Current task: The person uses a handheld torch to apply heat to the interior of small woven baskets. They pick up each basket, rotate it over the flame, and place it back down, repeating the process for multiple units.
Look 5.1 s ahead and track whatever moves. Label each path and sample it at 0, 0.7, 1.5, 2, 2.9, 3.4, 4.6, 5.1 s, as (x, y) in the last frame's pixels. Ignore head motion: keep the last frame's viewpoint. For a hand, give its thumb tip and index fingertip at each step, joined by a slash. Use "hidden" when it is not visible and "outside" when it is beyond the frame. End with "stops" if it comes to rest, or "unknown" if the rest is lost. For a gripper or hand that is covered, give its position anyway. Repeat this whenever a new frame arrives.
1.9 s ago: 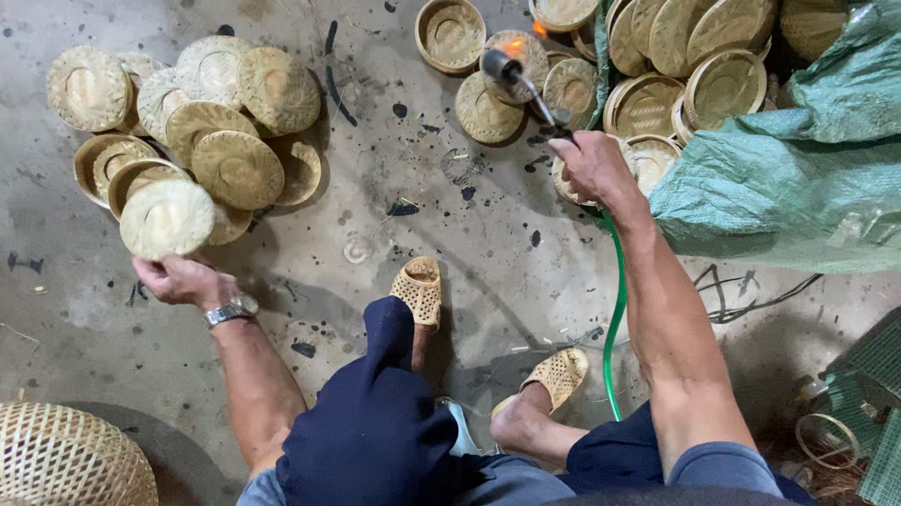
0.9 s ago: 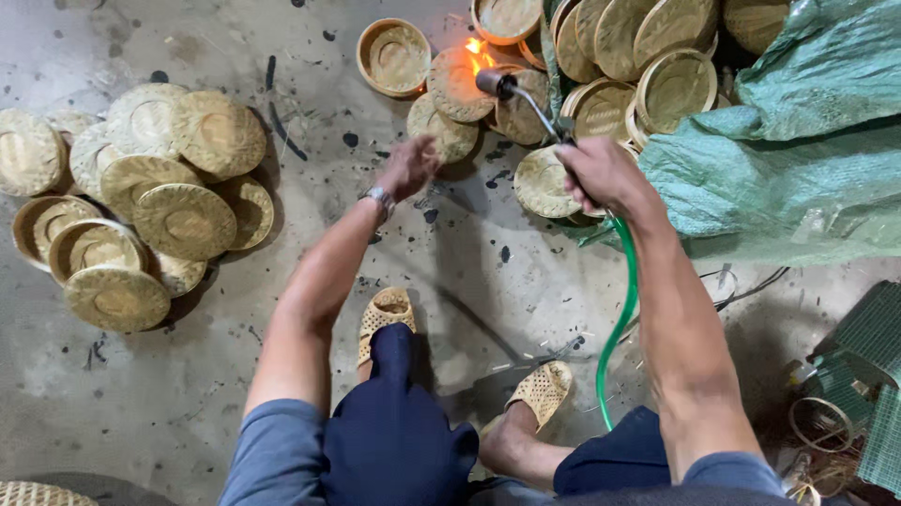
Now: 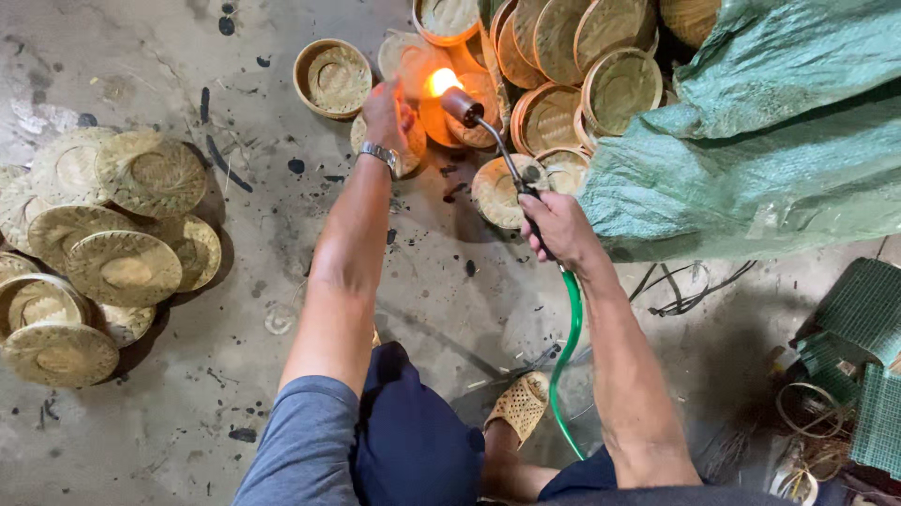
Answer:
gas torch with green hose: (510, 162) (516, 236) (409, 283) (417, 299) (422, 267) (483, 259) (456, 199) (521, 224)
small round woven basket: (417, 67) (365, 117) (350, 216) (350, 216) (350, 216) (358, 206) (200, 223) (200, 223)
left hand: (396, 76)/(394, 85) (363, 155)/(362, 142) (354, 318)/(348, 293) (352, 312)/(350, 294) (368, 310)/(369, 288) (370, 251)/(371, 235) (381, 176)/(372, 168) (392, 164)/(385, 158)
right hand: (525, 198)/(528, 228) (535, 276)/(532, 296) (430, 304)/(447, 314) (441, 324)/(459, 333) (441, 298)/(452, 310) (500, 300)/(502, 313) (473, 228)/(482, 249) (530, 263)/(528, 281)

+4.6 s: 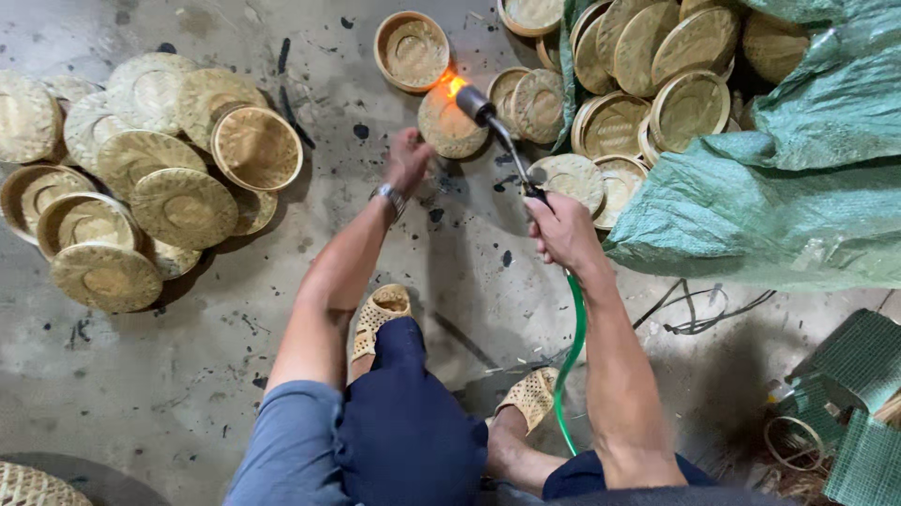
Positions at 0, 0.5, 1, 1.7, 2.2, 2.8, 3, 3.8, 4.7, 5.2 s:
gas torch with green hose: (521, 171) (578, 206) (491, 205) (487, 206) (530, 219) (427, 167) (332, 191) (453, 82) (484, 111) (526, 196)
small round woven basket: (453, 121) (469, 105) (431, 154) (431, 154) (384, 165) (8, 193) stops
small round woven basket: (412, 51) (412, 51) (412, 51) (412, 51) (412, 51) (412, 51) (412, 51) (412, 51) (412, 51) (396, 109)
left hand: (432, 146)/(423, 138) (453, 134)/(447, 126) (387, 262)/(392, 233) (411, 229)/(420, 202) (381, 205)/(384, 197) (283, 235)/(271, 214) (334, 257)/(329, 235) (393, 299)/(396, 282) (392, 140)/(404, 107) (396, 148)/(397, 144)
right hand: (532, 201)/(533, 224) (581, 243)/(573, 261) (503, 236)/(508, 258) (505, 235)/(510, 251) (541, 256)/(539, 265) (448, 199)/(450, 208) (360, 214)/(377, 227) (461, 111)/(474, 135) (492, 142)/(498, 162) (538, 228)/(536, 248)

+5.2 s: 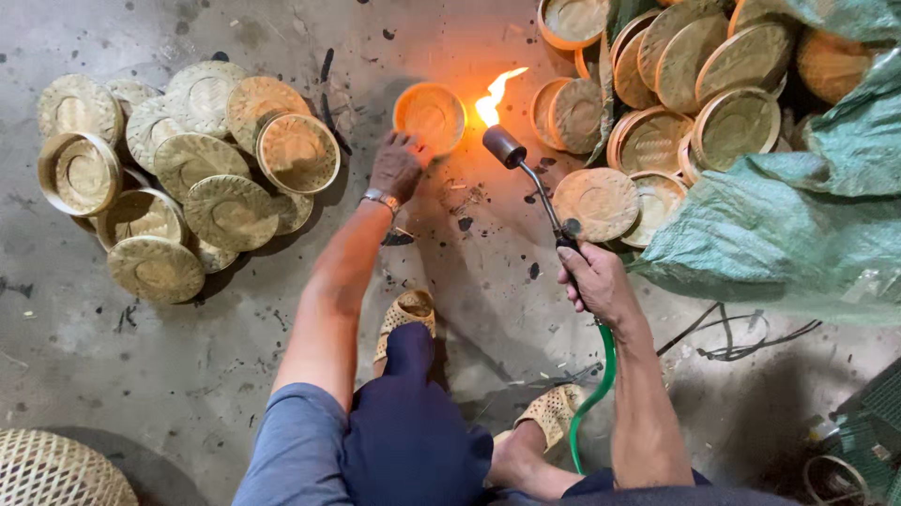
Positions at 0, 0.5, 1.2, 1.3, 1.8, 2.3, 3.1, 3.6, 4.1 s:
gas torch with green hose: (553, 216) (523, 222) (504, 246) (499, 232) (551, 244) (575, 238) (589, 230) (482, 237) (497, 252)
small round woven basket: (429, 119) (397, 165) (369, 146) (378, 150) (179, 129) hidden hidden (14, 156) (14, 156)
small round woven basket: (579, 115) (579, 115) (579, 115) (579, 115) (579, 115) (579, 115) (493, 138) (410, 177) (410, 177)
small round woven basket: (549, 110) (549, 110) (549, 110) (549, 110) (549, 110) (549, 110) (486, 120) (391, 178) (391, 178)
left hand: (427, 157)/(428, 154) (377, 181)/(378, 170) (346, 170)/(349, 164) (354, 171)/(357, 163) (205, 197)/(189, 191) (477, 190)/(471, 172) (466, 151)/(453, 136) (376, 270)/(359, 251) (371, 280)/(359, 259)
right hand: (563, 250)/(560, 269) (545, 251)/(549, 278) (522, 270)/(526, 292) (520, 263)/(525, 287) (565, 278)/(563, 296) (581, 279)/(574, 295) (597, 279)/(585, 282) (496, 270)/(502, 280) (503, 278)/(511, 296)

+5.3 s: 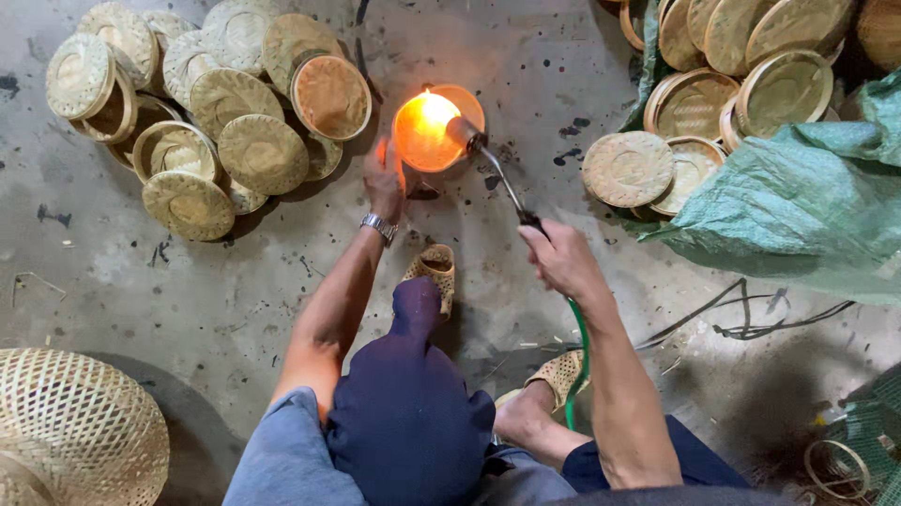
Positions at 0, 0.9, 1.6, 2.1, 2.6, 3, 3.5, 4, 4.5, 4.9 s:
gas torch with green hose: (512, 197) (506, 214) (484, 197) (503, 194) (566, 209) (518, 198) (517, 197) (598, 207) (708, 231) (742, 228)
small round woven basket: (427, 134) (427, 131) (226, 121) (181, 142) stops
small round woven basket: (459, 114) (459, 114) (459, 114) (459, 114) (445, 121) (424, 132) (416, 124) (170, 61) stops
left hand: (392, 145)/(396, 150) (384, 150)/(386, 144) (229, 165)/(222, 160) (356, 169)/(358, 162) (444, 154)/(450, 144) (391, 141)/(398, 131) (383, 139)/(387, 126) (258, 174)/(260, 171) (517, 226)/(523, 203) (557, 213)/(552, 168)
right hand: (524, 229)/(530, 250) (521, 246)/(527, 262) (499, 227)/(504, 245) (518, 225)/(524, 243) (570, 249)/(564, 261) (530, 233)/(532, 259) (533, 242)/(533, 260) (607, 256)/(601, 270) (716, 283)/(704, 295) (748, 284)/(730, 285)

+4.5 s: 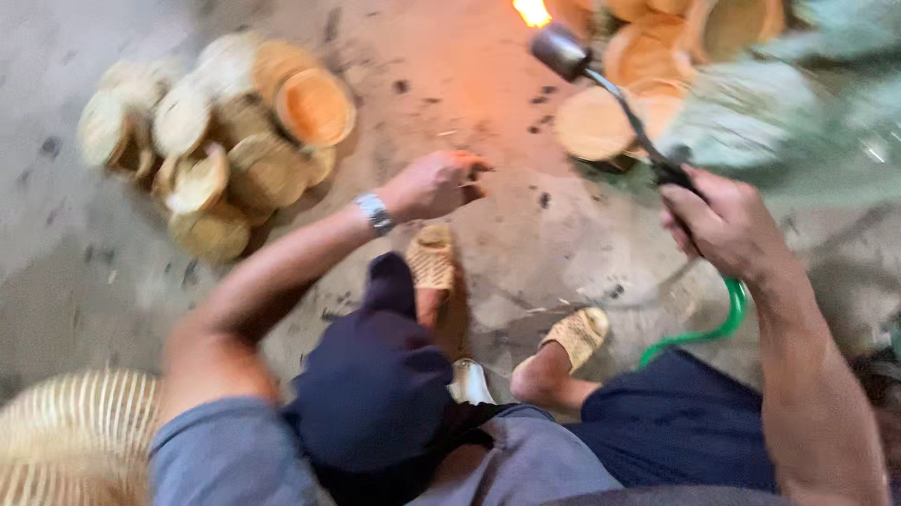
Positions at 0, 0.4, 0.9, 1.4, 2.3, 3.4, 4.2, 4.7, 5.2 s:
gas torch with green hose: (648, 145) (667, 129) (714, 159) (712, 169) (726, 176) (729, 167) (730, 173) (727, 171) (739, 170)
small round woven basket: (594, 124) (594, 124) (576, 126) (580, 133) (339, 151) stops
small round woven basket: hidden hidden hidden (532, 126) (562, 126) (611, 58) stops
small round woven basket: (656, 112) (656, 112) (656, 112) (648, 114) (630, 118) (498, 104) stops
small round woven basket: hidden hidden hidden hidden (632, 126) (540, 97) (476, 95) stops
small round woven basket: hidden hidden hidden hidden hidden hidden (606, 62) (549, 93) (460, 117)
left hand: (483, 194)/(486, 172) (542, 184)/(530, 144) (557, 127)/(537, 133) (523, 145)/(523, 143) (585, 169)/(630, 134) (598, 137)/(610, 128) (587, 88)/(578, 74) (536, 99)/(535, 96) (474, 148)/(456, 129)
right hand: (668, 192)/(664, 210) (687, 180)/(678, 190) (726, 209)/(713, 206) (726, 214)/(713, 210) (735, 228)/(728, 236) (736, 219)/(728, 209) (738, 225)/(723, 215) (735, 221)/(726, 217) (749, 221)/(733, 215)

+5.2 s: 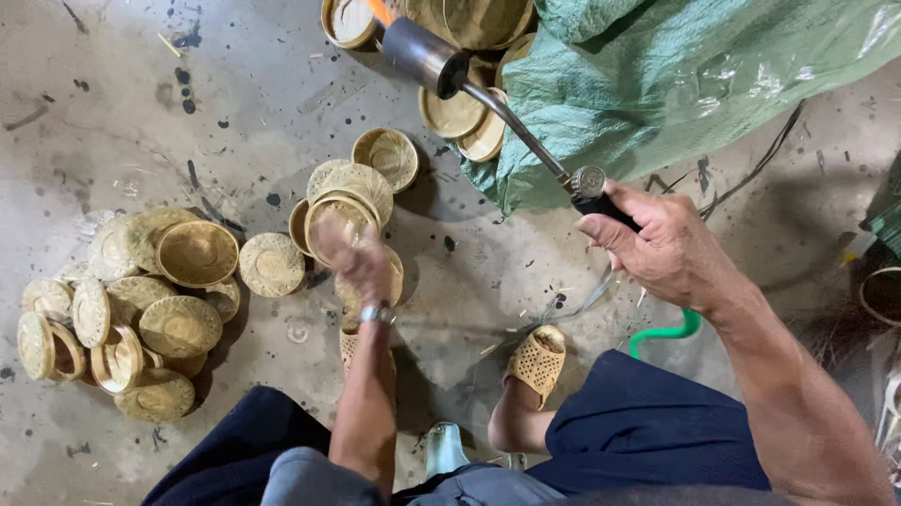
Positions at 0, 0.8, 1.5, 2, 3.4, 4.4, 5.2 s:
gas torch with green hose: (560, 176) (572, 174) (533, 223) (476, 273) (469, 257) (562, 258) (517, 337)
small round woven basket: (358, 193) (340, 203) stops
small round woven basket: (342, 229) (333, 245) stops
small round woven basket: hidden (408, 185) (384, 241) (384, 241) (384, 241) (384, 241) hidden
small round woven basket: hidden (462, 146) (423, 236) (423, 236) (423, 236) (432, 206) (405, 203)
left hand: (370, 221)/(345, 212) (459, 176)/(480, 153) (347, 314)/(358, 274) (353, 407)/(349, 352) (394, 346)/(382, 334) (429, 236)/(430, 233) (369, 257)/(372, 241)
right hand: (584, 224)/(583, 215) (589, 218)/(586, 202) (564, 264)/(572, 261) (497, 298)/(497, 274) (492, 278)/(507, 280) (589, 292)/(599, 309) (575, 373)/(585, 383)

